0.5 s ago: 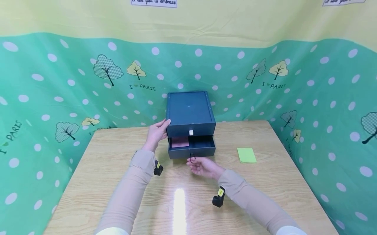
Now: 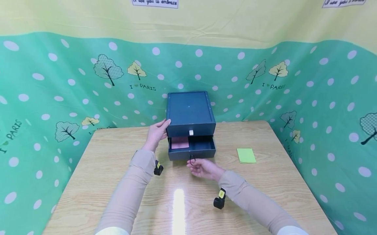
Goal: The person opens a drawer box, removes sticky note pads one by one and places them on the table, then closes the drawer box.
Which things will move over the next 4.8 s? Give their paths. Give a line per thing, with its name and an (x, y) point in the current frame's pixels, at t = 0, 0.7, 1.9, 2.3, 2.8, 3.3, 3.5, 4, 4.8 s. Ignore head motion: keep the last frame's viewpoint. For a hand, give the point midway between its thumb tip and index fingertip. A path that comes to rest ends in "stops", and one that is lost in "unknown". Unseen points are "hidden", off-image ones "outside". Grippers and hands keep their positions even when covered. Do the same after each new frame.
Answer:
dark blue drawer with black pull loop: (192, 148) (192, 149) (193, 152) (193, 152) (193, 153) (193, 155) (193, 156) stops
right hand: (187, 164) (188, 165) (188, 172) (188, 173) (188, 175) (189, 178) (189, 180) (188, 183) (187, 189)

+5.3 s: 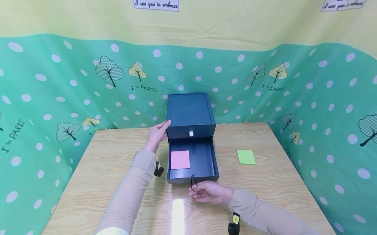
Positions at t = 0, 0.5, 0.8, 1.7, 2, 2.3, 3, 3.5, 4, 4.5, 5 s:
right hand: (188, 192) (188, 194) (189, 196) (194, 202) (195, 205) (193, 198) (183, 166) (179, 155) (180, 156) (180, 158) (182, 158)

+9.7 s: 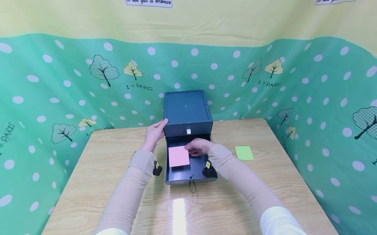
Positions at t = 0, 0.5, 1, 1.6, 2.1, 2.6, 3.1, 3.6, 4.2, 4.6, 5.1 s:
pink sticky note pad: (179, 156) (179, 155) (182, 154) (186, 152) (189, 152) (195, 150) (205, 147) (217, 148) (227, 154) (236, 155) (242, 164)
right hand: (181, 150) (182, 149) (185, 147) (189, 146) (192, 145) (198, 143) (208, 140) (219, 142) (228, 149) (237, 151) (244, 160)

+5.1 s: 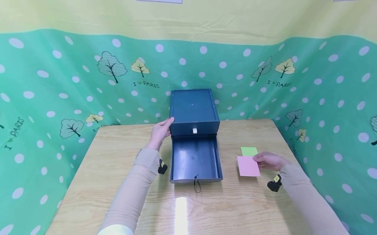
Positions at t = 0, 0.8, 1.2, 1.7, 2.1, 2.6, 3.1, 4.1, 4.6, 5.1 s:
pink sticky note pad: (249, 166) (253, 174) (255, 174) stops
right hand: (251, 162) (255, 170) (259, 170) (260, 169) (261, 171) stops

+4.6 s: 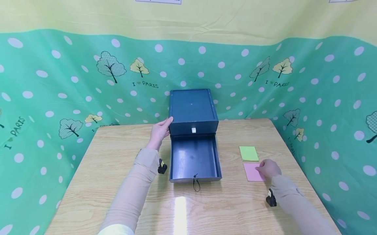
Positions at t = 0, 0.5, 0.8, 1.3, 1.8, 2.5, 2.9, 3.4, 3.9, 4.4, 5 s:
right hand: (259, 171) (259, 171) (259, 171) (258, 165) (247, 159) (257, 169) (257, 170) (257, 170) (254, 161) (243, 157) (227, 153)

